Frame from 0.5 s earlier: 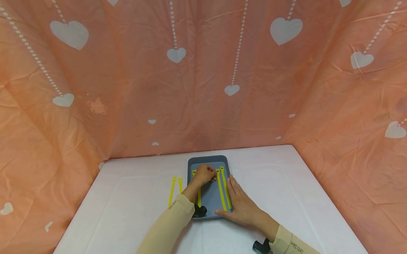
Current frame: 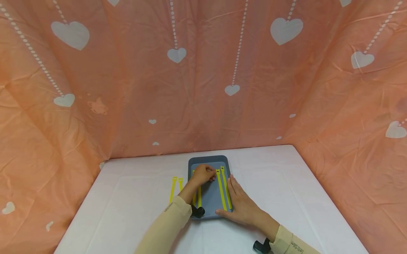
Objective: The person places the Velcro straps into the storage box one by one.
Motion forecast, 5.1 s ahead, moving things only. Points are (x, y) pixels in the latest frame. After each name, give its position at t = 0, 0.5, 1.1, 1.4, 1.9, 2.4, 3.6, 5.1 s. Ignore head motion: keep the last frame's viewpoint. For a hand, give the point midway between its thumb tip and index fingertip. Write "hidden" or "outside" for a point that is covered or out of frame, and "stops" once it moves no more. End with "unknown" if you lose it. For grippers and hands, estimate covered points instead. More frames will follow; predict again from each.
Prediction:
yellow Velcro strap: (171, 198) (171, 198) (171, 198) (171, 198) (171, 198) (171, 198) (165, 202) (159, 202)
left hand: (214, 172) (206, 168) (187, 167) (179, 169) (170, 173) (170, 177) (170, 182) (170, 182)

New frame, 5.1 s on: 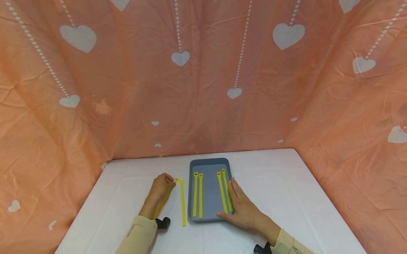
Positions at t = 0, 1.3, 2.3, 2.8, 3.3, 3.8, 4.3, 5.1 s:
yellow Velcro strap: (163, 202) (168, 193) (179, 180) (191, 178) (202, 181) (211, 183) (212, 184) (214, 189)
left hand: (171, 183) (168, 173) (176, 160) (187, 160) (199, 163) (206, 165) (208, 165) (209, 171)

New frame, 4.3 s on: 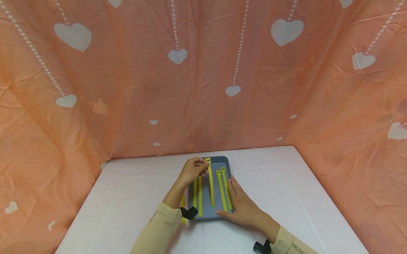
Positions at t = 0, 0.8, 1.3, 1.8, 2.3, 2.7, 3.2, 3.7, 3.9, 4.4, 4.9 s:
yellow Velcro strap: (211, 183) (214, 188) (215, 189) stops
left hand: (207, 164) (208, 170) (209, 173) (210, 174) (210, 176) (210, 177) (211, 178) (210, 178) (209, 176) (201, 171) (187, 171)

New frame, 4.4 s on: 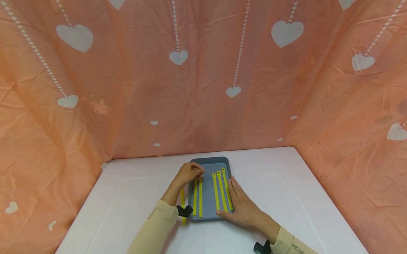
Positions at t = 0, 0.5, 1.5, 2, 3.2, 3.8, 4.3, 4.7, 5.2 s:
left hand: (201, 171) (187, 171) (176, 179) (176, 181) (178, 183) (178, 182) (178, 183) (176, 181) (173, 179)

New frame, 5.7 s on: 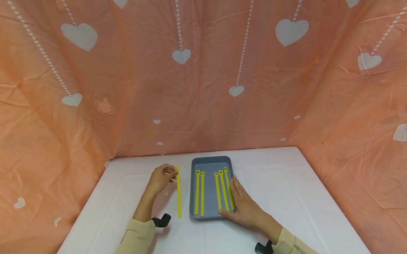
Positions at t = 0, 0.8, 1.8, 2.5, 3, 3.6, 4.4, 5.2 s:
yellow Velcro strap: (179, 193) (184, 179) (206, 184) (209, 187) (210, 189) (211, 191) stops
left hand: (174, 171) (177, 159) (200, 163) (203, 167) (205, 170) (206, 172) (206, 175) (206, 176)

